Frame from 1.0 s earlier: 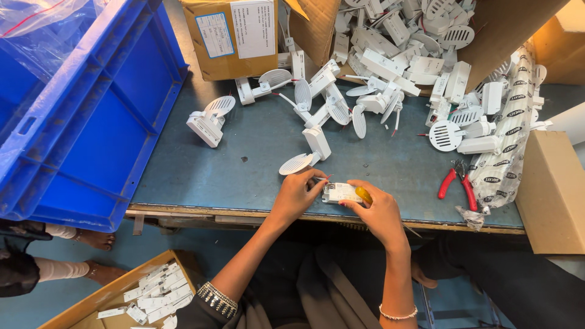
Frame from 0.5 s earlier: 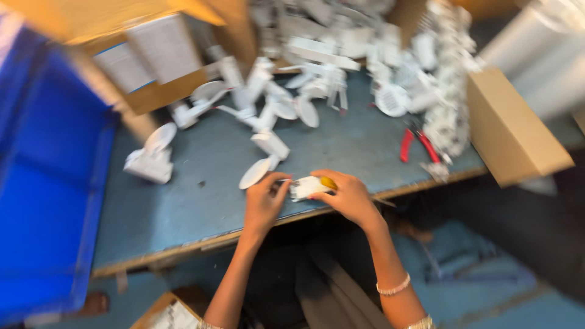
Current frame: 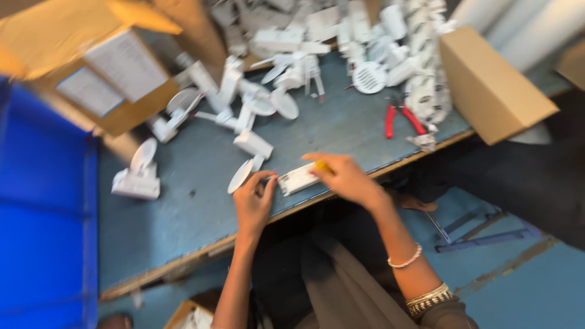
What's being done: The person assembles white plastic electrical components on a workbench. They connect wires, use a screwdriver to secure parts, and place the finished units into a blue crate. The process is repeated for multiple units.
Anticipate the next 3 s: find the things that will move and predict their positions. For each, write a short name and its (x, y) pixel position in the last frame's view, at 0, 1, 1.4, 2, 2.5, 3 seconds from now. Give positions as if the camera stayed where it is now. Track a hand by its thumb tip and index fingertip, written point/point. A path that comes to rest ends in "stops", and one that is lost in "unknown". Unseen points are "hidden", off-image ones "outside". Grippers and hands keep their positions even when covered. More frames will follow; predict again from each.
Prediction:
yellow-handled screwdriver: (324, 167) (340, 142) (338, 143) (323, 141) (328, 143) (339, 142)
white rectangular driver module: (299, 179) (311, 169) stops
white light fixture with round disc and wire: (252, 158) (258, 153) (259, 152) (259, 152) (270, 144) (263, 149)
left hand: (275, 178)/(271, 173) (287, 173)/(283, 168) (288, 173)/(284, 171) (289, 172)/(284, 170) stops
right hand: (311, 172)/(307, 157) (374, 106)/(371, 139) (365, 104)/(367, 139) (343, 98)/(346, 134) (351, 103)/(353, 135) (370, 104)/(366, 137)

